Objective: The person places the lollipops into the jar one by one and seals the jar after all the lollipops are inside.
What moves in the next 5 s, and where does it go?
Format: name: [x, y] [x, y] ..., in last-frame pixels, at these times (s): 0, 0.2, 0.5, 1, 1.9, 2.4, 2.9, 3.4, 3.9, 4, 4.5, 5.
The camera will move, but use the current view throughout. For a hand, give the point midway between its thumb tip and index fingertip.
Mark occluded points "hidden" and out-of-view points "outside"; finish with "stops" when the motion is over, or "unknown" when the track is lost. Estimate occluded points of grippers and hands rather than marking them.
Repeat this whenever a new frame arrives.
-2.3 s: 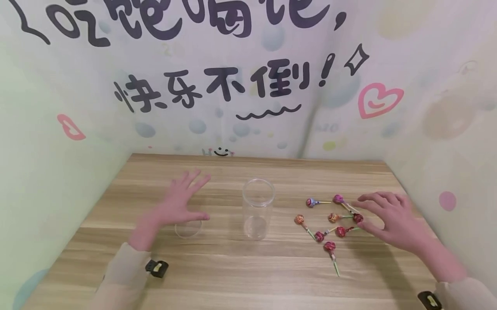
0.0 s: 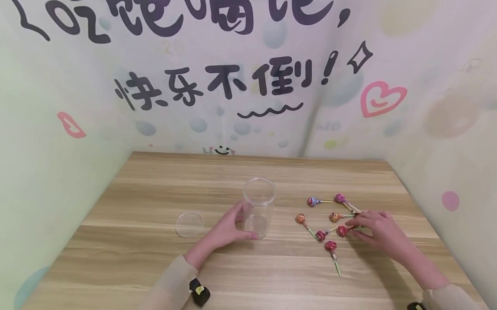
red lollipop with green stick: [343, 231] [343, 231] [343, 231] [343, 230] [317, 198] [300, 177] [286, 169] [263, 180] [256, 189] [255, 190] [254, 194] [252, 220]
right hand: [349, 230] [348, 231] [346, 232] [345, 231] [321, 197] [304, 176] [291, 168] [268, 178] [261, 187] [260, 187] [258, 192] [256, 190]

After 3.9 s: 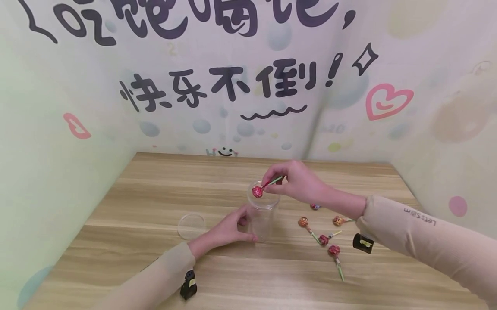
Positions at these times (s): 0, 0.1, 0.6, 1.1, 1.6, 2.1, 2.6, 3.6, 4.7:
red lollipop with green stick: [259, 191] [258, 192] [257, 196] [254, 223] stops
right hand: [263, 189] [263, 190] [260, 194] [258, 192] [259, 189] [288, 168] [323, 167] [346, 188] [347, 208]

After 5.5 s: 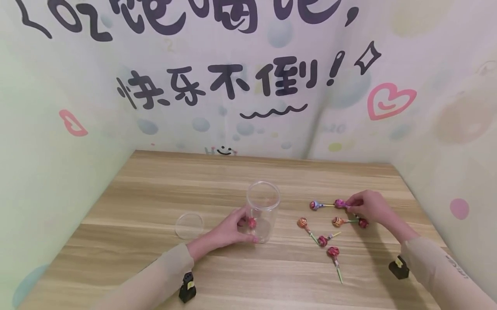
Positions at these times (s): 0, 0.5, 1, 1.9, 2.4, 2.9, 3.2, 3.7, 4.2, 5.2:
purple lollipop: [340, 204] [333, 188] [313, 173] [266, 187] [257, 198] [256, 198] [257, 201] [254, 213] [265, 236] [265, 236]
right hand: [345, 209] [339, 192] [320, 178] [276, 188] [267, 198] [266, 198] [266, 201] [262, 202] [260, 200] [306, 171]

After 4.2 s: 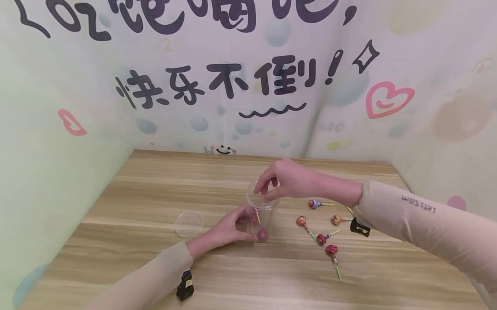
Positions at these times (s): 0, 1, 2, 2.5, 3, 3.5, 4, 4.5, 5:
blue lollipop: [314, 204] [314, 204] [314, 204] [314, 204] [311, 201] [310, 188] [300, 172] [273, 171] [261, 186]
right hand: [258, 199] [305, 170] [316, 203] [316, 204] [316, 202] [315, 189] [307, 177] [282, 174] [270, 186]

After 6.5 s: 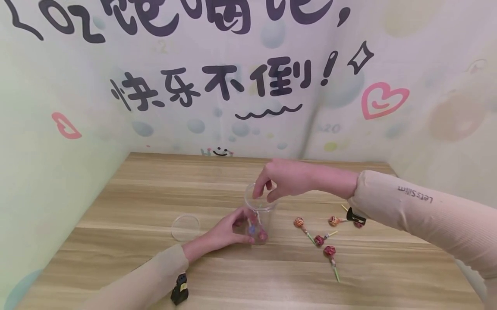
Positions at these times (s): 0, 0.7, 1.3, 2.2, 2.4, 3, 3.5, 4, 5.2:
orange lollipop: [334, 221] [334, 221] [334, 221] [334, 221] [334, 221] [334, 221] [334, 221] [333, 220] [313, 185]
right hand: [262, 201] [258, 198] [262, 189] [315, 191] [324, 195] [336, 209] [338, 219] [337, 220] [317, 188]

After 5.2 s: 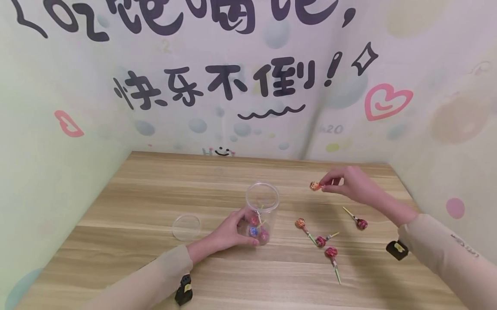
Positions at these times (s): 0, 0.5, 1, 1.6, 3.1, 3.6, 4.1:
orange lollipop: [316, 186] [293, 174] [270, 176] [259, 187] [251, 225] stops
right hand: [320, 189] [299, 178] [277, 177] [267, 187] [259, 196] [260, 193] [274, 181]

